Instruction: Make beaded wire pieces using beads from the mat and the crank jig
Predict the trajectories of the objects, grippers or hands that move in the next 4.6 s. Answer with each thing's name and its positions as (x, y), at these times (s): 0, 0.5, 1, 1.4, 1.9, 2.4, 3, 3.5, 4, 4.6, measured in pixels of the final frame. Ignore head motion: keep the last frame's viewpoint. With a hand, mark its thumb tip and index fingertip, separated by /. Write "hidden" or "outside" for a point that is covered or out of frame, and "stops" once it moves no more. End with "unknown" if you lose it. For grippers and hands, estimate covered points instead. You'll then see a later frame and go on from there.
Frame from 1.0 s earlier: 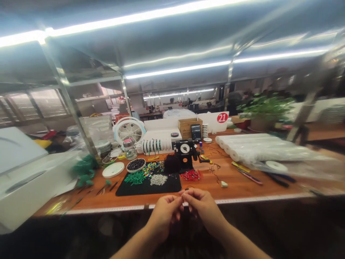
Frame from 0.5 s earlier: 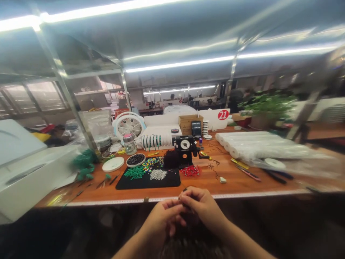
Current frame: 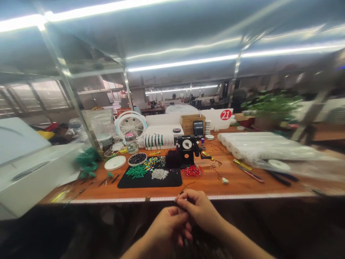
thin dark beaded cord: (177, 203) (179, 209) (179, 208) (179, 208) (180, 206) (179, 208) (179, 207) (179, 209) (182, 191) (179, 211)
left hand: (190, 211)/(188, 220) (175, 202)/(176, 207) (176, 202)/(175, 210) (176, 202)/(174, 214) (176, 203)/(174, 215) (176, 202)/(175, 213) (176, 202)/(175, 214) (177, 202)/(174, 217) (187, 191)/(182, 196) (180, 208)/(177, 223)
right hand: (179, 199)/(180, 204) (179, 207)/(181, 217) (180, 209)/(182, 219) (180, 209)/(182, 219) (180, 209)/(182, 219) (180, 210)/(181, 219) (181, 210)/(181, 219) (179, 211)/(181, 220) (182, 192)/(184, 204) (181, 211)/(187, 226)

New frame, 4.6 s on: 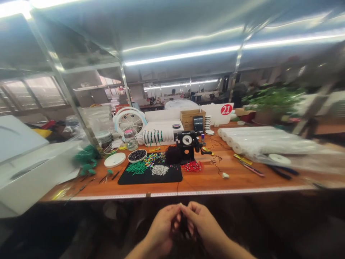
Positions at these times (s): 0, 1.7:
thin dark beaded cord: (180, 206) (178, 216)
right hand: (182, 207)/(188, 221) (176, 217)/(183, 230)

